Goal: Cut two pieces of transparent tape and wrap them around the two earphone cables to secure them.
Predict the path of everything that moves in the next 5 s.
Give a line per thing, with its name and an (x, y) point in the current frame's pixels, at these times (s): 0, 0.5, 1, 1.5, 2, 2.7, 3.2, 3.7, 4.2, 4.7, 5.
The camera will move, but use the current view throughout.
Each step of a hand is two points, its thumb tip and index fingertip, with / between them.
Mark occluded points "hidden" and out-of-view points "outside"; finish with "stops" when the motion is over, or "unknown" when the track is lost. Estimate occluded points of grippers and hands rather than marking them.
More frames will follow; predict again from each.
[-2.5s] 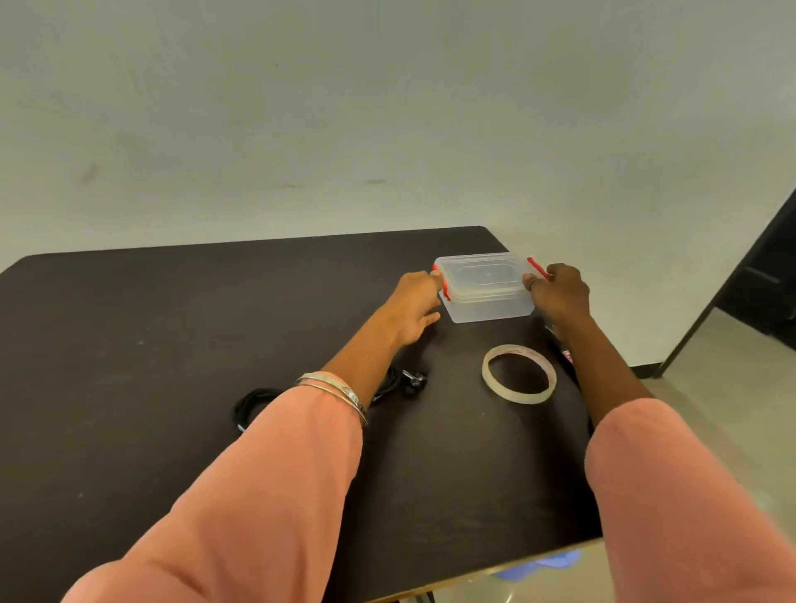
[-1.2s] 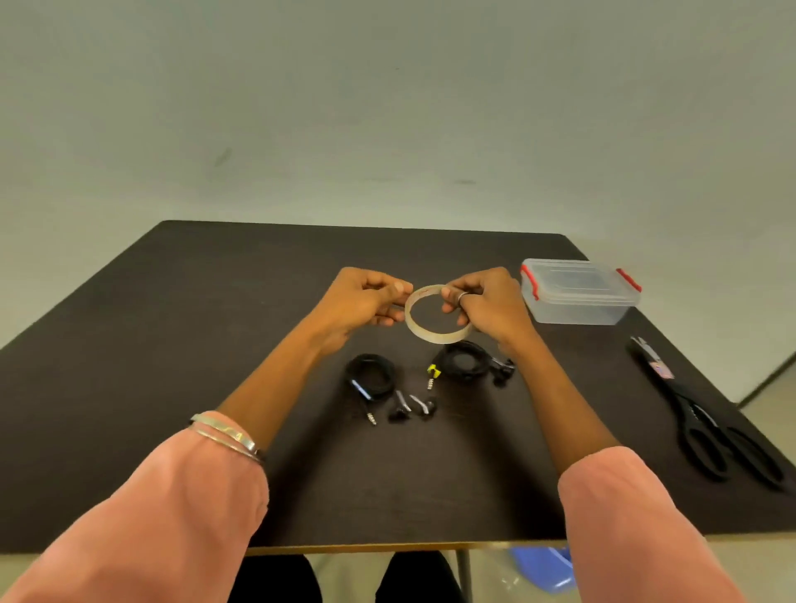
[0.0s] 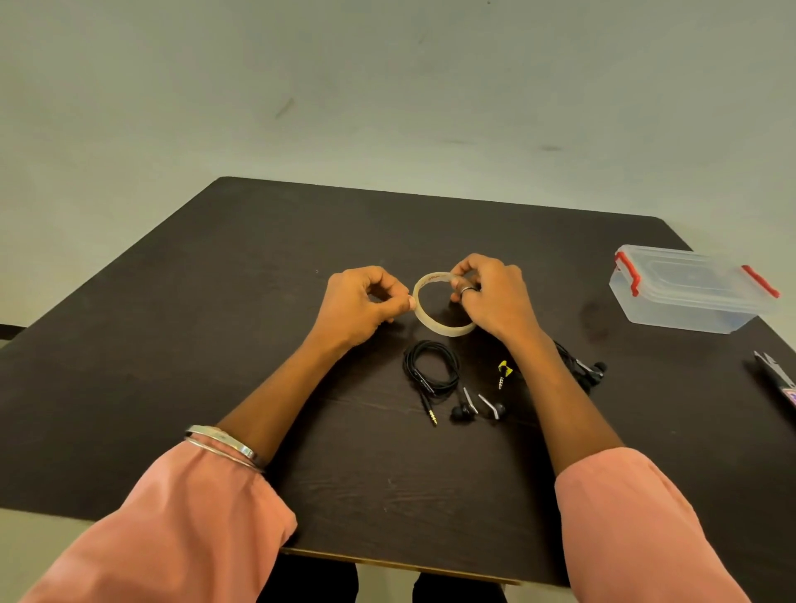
roll of transparent tape: (445, 303) (449, 308) (446, 304) (479, 302) (495, 302) (509, 323) stops
black-handled scissors: (784, 387) (784, 387) (784, 387) (784, 387) (784, 387) (784, 387) outside (584, 354) (541, 324) (526, 318) (523, 319)
left hand: (411, 301)/(406, 300) (415, 311)/(415, 300) (417, 307)/(419, 304) (416, 317)/(417, 311) (426, 305)/(426, 304) (473, 306)/(466, 307) (469, 313)/(469, 314) (429, 305)/(436, 310) (426, 306)/(436, 304) stops
right hand: (455, 279)/(449, 277) (458, 286)/(451, 277) (426, 315)/(433, 310) (458, 312)/(468, 301) (501, 310)/(497, 311) outside outside (582, 386)/(609, 321) (568, 351)/(567, 278) (573, 296)/(550, 260) (574, 291)/(536, 256)

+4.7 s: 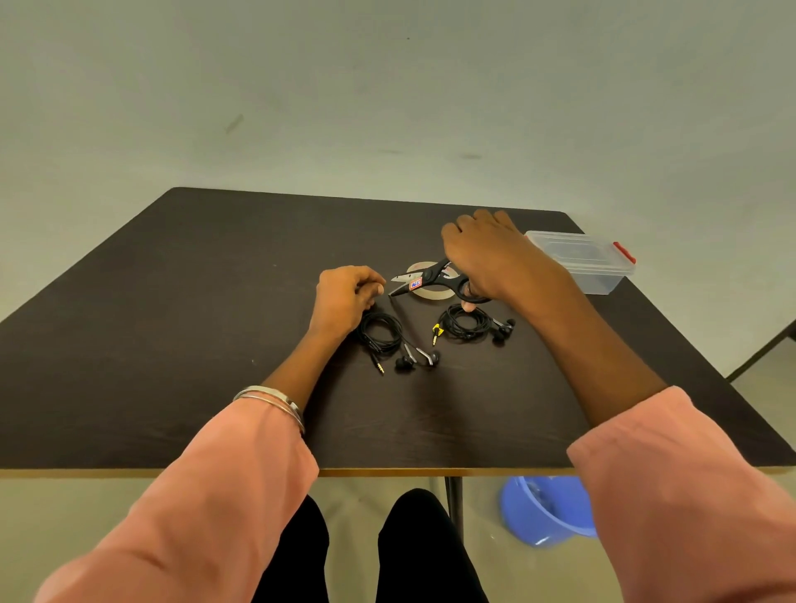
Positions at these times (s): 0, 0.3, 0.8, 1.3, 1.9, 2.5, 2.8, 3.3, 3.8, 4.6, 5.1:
black-handled scissors: (443, 279) (440, 278) (439, 276) (450, 273) (436, 274) (426, 268) (441, 239) (538, 318) (543, 325) stops
piece of transparent tape: hidden hidden hidden (380, 285) (398, 276) (397, 279) (394, 272) (355, 266) (384, 282) (388, 300) (393, 290)
left hand: (373, 286)/(382, 283) (376, 286)/(382, 281) (376, 287)/(381, 284) (371, 281)/(377, 284) (386, 295)/(392, 305) (383, 293)/(384, 307) (384, 290)/(391, 297) (349, 264)/(358, 266) (376, 275)/(382, 281) (385, 297)/(386, 296) (375, 310)/(367, 307)
right hand: (480, 263)/(461, 237) (479, 258)/(451, 234) (474, 263)/(451, 246) (459, 313)/(474, 261) (426, 303)/(452, 269) (416, 288)/(441, 248) (423, 266)/(463, 238) (537, 341)/(553, 331) (392, 293)/(397, 279) (393, 302)/(386, 292) (397, 284)/(390, 284)

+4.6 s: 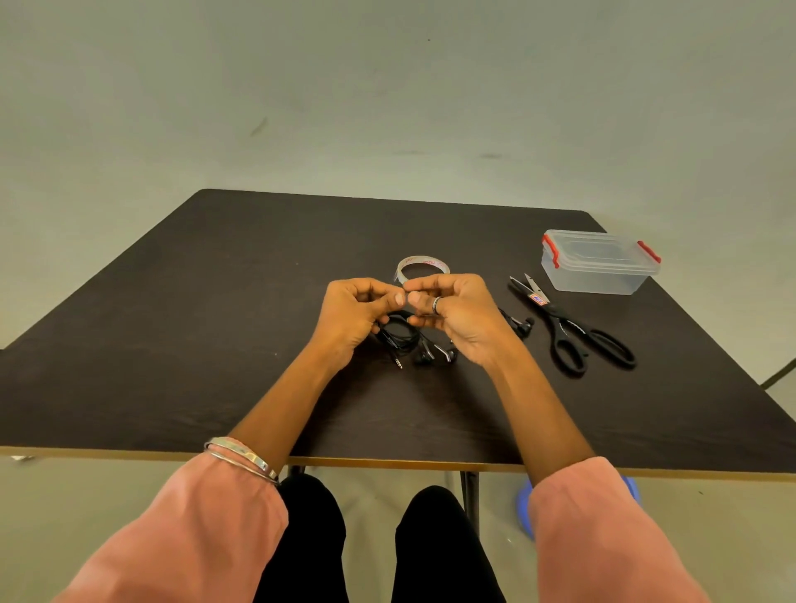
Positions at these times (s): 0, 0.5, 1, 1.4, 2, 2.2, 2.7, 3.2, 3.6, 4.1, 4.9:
coiled black earphones with straight plug: (404, 338) (403, 333) (400, 325) (390, 321) (386, 316) (384, 314) (388, 316) (385, 318) (385, 316) (393, 317) (395, 319)
piece of transparent tape: (407, 297) (412, 287) (401, 292) (391, 293) (388, 288) (382, 289) (384, 293) (379, 291) (382, 290) (391, 293) (390, 296)
left hand: (404, 294)/(405, 293) (394, 307)/(386, 305) (391, 301)/(396, 297) (386, 297)/(394, 290) (380, 289)/(387, 283) (372, 286)/(380, 278) (382, 289)/(376, 279) (375, 289)/(374, 282) (371, 287)/(379, 281) (381, 295)/(392, 283) (381, 294)/(387, 298)
right hand: (411, 298)/(404, 289) (416, 281)/(409, 282) (406, 283)/(401, 287) (396, 295)/(392, 288) (395, 305)/(388, 298) (382, 319)/(382, 310) (394, 282)/(388, 281) (387, 314)/(384, 302) (390, 293)/(384, 294) (393, 304)/(395, 301) (400, 310)/(400, 272)

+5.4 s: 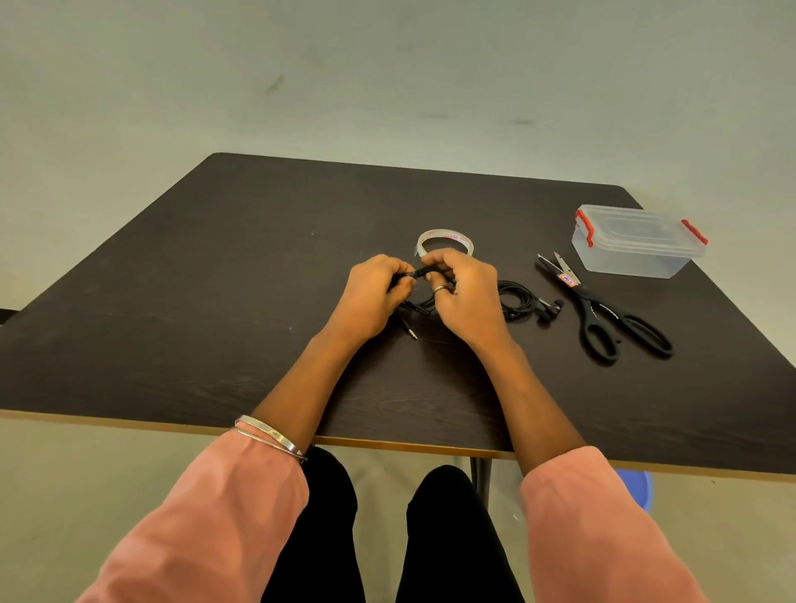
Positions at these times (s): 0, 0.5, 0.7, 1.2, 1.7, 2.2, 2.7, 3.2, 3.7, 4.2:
coiled black earphones with straight plug: (419, 293) (421, 292) (419, 289) (423, 291) (425, 297) (414, 300) (401, 297) (411, 292) (409, 303) (423, 312)
left hand: (407, 277)/(409, 282) (400, 276)/(396, 274) (401, 269)/(400, 265) (408, 275)/(413, 256) (417, 281)/(420, 258) (416, 274)/(416, 266) (397, 260)/(400, 263) (402, 264)/(400, 256) (403, 264)/(409, 262) (409, 284)/(409, 280)
right hand: (437, 275)/(423, 259) (416, 282)/(419, 261) (417, 279)/(421, 258) (429, 261)/(428, 254) (430, 265)/(436, 253) (425, 271)/(437, 219) (417, 279)/(399, 222) (435, 244)/(425, 247) (418, 273)/(429, 286) (430, 283)/(430, 294)

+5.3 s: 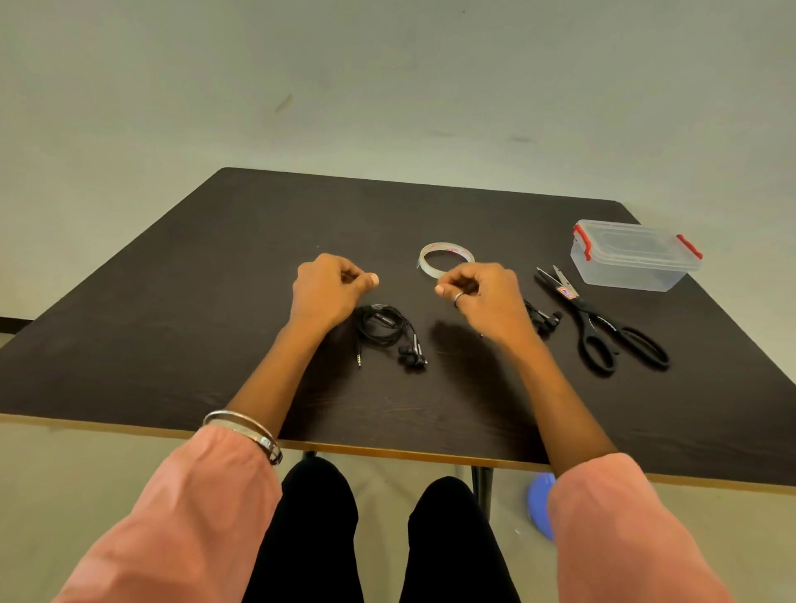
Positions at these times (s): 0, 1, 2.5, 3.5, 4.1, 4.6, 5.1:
roll of transparent tape: (446, 261) (448, 263) (471, 260) (462, 266) stops
black-handled scissors: (593, 320) (593, 320) (593, 320) (593, 316) (522, 268) (478, 259) (468, 251)
left hand: (375, 275)/(367, 280) (422, 271)/(415, 269) (423, 271)/(422, 258) (425, 268)/(420, 265) (412, 263)/(408, 264) (404, 270)/(408, 265) (405, 271)/(410, 263)
right hand: (439, 288)/(438, 288) (452, 276)/(443, 278) (498, 268)/(489, 269) (599, 342)/(613, 333) (530, 298)/(547, 251) (502, 267)/(495, 222) (508, 230)/(489, 212)

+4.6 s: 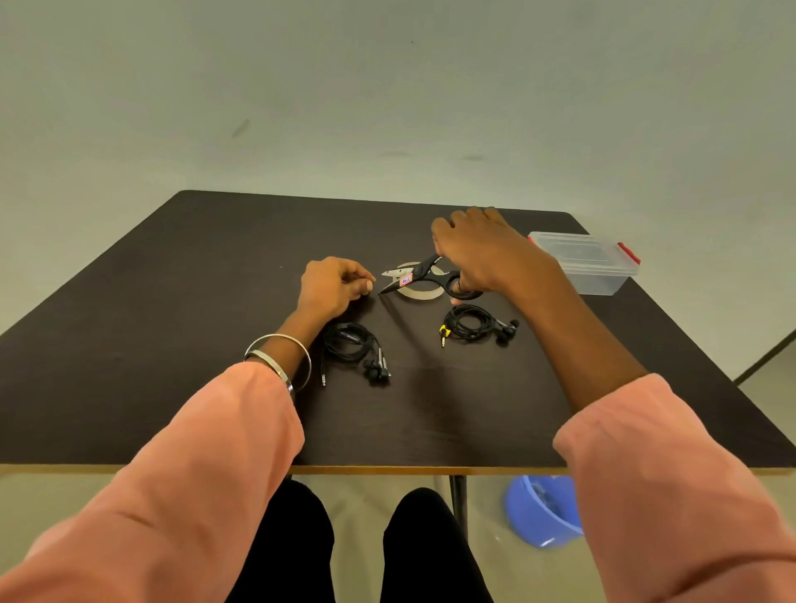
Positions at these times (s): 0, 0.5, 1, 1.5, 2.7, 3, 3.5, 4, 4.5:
black-handled scissors: (433, 275) (422, 268) (426, 268) (479, 255) (578, 334) stops
coiled black earphones with yellow plug: (473, 323) (473, 323) (473, 323) (473, 323) (473, 323) (473, 323) (475, 326) (457, 318) (454, 318)
piece of transparent tape: hidden hidden (368, 286) (363, 277) (448, 284) (482, 277) (500, 280) (473, 290) (455, 294)
left hand: (367, 286)/(370, 282) (368, 288)/(372, 280) (361, 280)/(366, 281) (355, 275)/(365, 275) (445, 289)/(458, 276) (455, 287)/(457, 275) (464, 307)/(453, 302) (453, 295)/(456, 298) (450, 296)/(458, 298)
right hand: (458, 280)/(449, 238) (461, 245)/(443, 229) (446, 293)/(454, 240) (473, 288)/(505, 251) (445, 282)/(444, 290) (485, 274)/(483, 279) (502, 277)/(495, 284) (483, 283)/(475, 283) (466, 295)/(459, 288)

